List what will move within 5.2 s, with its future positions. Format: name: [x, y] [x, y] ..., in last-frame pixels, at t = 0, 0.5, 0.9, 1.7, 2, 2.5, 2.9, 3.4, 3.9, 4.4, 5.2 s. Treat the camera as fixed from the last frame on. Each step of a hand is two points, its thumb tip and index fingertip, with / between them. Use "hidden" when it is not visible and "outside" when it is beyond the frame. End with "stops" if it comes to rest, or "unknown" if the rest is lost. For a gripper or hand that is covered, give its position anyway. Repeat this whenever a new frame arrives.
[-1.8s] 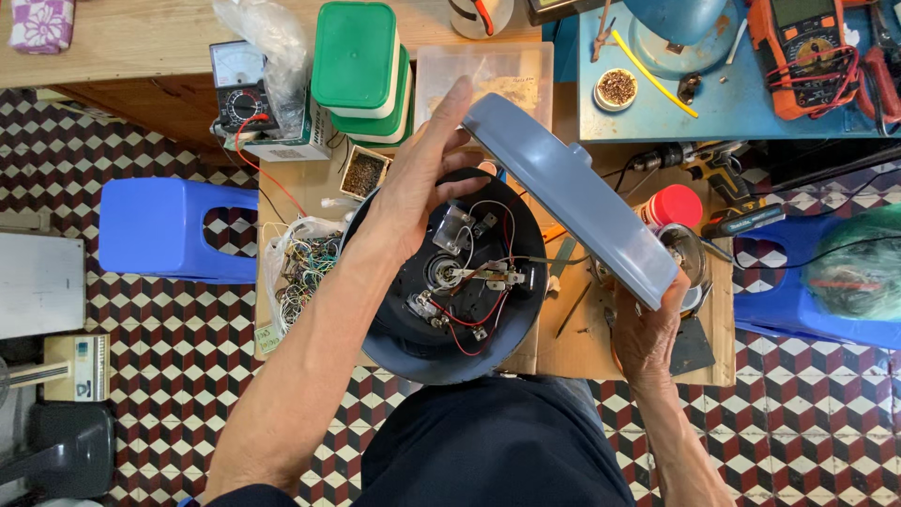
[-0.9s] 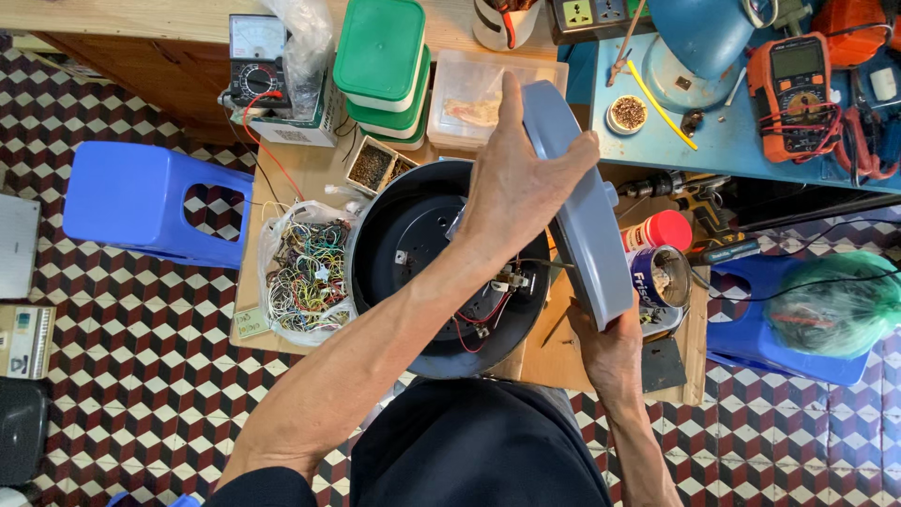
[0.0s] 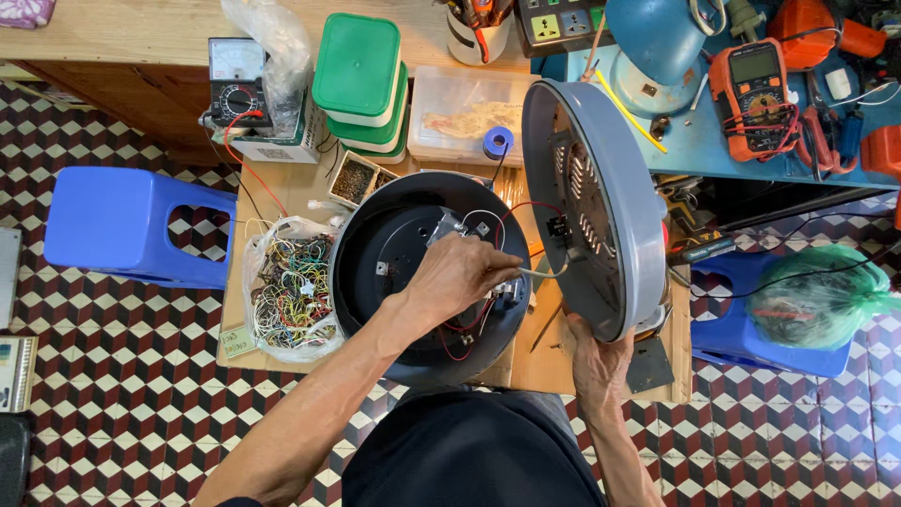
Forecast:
blue-grey round cooker base cover: [594, 210] [568, 222] [557, 226] [605, 220] [622, 225] [625, 231] [611, 231] [593, 236] [568, 239] [559, 236] [607, 194]
left hand: [515, 277]/[513, 265] [457, 246]/[462, 234] [445, 239]/[452, 226] [445, 245]/[447, 225] [440, 250]/[440, 231] [436, 246]/[436, 229] [434, 246]/[434, 229] [432, 244]/[433, 228] [426, 245]/[430, 229] [431, 243]/[432, 225] [332, 313]/[349, 297]
right hand: [572, 316]/[596, 293] [561, 322]/[578, 300] [554, 320]/[564, 301] [590, 341]/[581, 320] [603, 357]/[593, 332] [608, 365]/[599, 344] [591, 352]/[586, 332] [588, 357]/[579, 336] [591, 358]/[568, 322] [573, 351]/[571, 322] [590, 293]/[596, 257]

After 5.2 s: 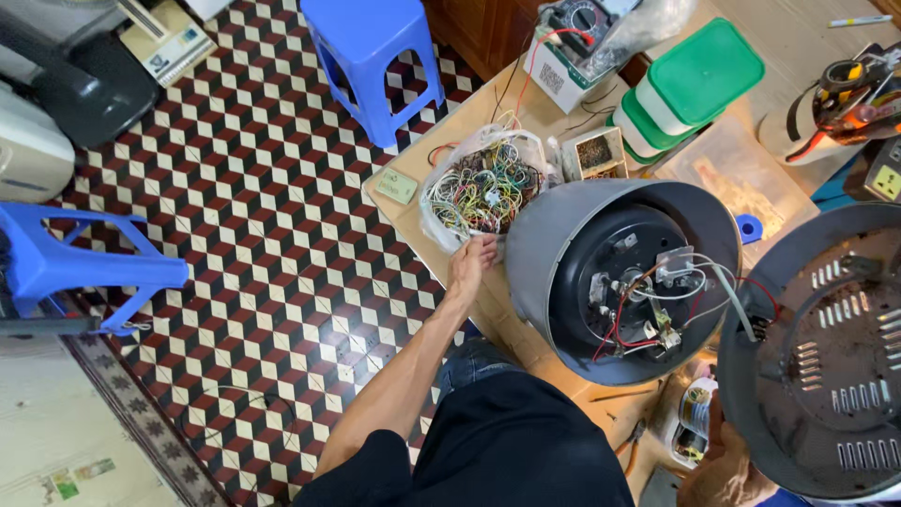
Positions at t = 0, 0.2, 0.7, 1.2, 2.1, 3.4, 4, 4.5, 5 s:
blue-grey round cooker base cover: [842, 352] [846, 343] [843, 338] [838, 334] [876, 357] [746, 425] [753, 310] [757, 269] [761, 265]
left hand: [476, 230]/[492, 230] [473, 243]/[490, 238] [505, 287]/[520, 280] [500, 286]/[518, 278] [462, 258]/[486, 265] [710, 179]/[702, 201] [876, 116]/[769, 166] [838, 101]/[746, 133] [822, 107]/[733, 124]
right hand: [732, 409]/[768, 388] [737, 424]/[782, 402] [749, 421]/[792, 394] [767, 418]/[811, 387] [777, 405]/[829, 386] [702, 449]/[706, 428] [702, 419]/[714, 405] [734, 374]/[755, 353] [760, 345]/[776, 324]

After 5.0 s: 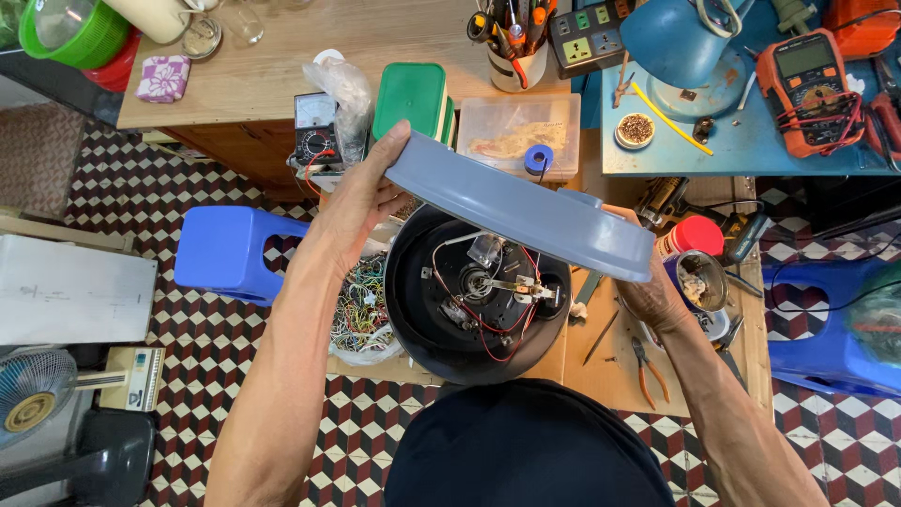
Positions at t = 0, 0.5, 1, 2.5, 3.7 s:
blue-grey round cooker base cover: [520, 206] [521, 204] [530, 208] [544, 227] [561, 206]
left hand: [391, 137]/[413, 148] [394, 134]/[422, 148] [394, 138]/[420, 149] [437, 261]/[434, 241] [515, 212]/[507, 216]
right hand: [594, 242]/[595, 214] [595, 246]/[596, 218] [604, 260]/[597, 232] [594, 272]/[598, 228] [590, 262]/[593, 223]

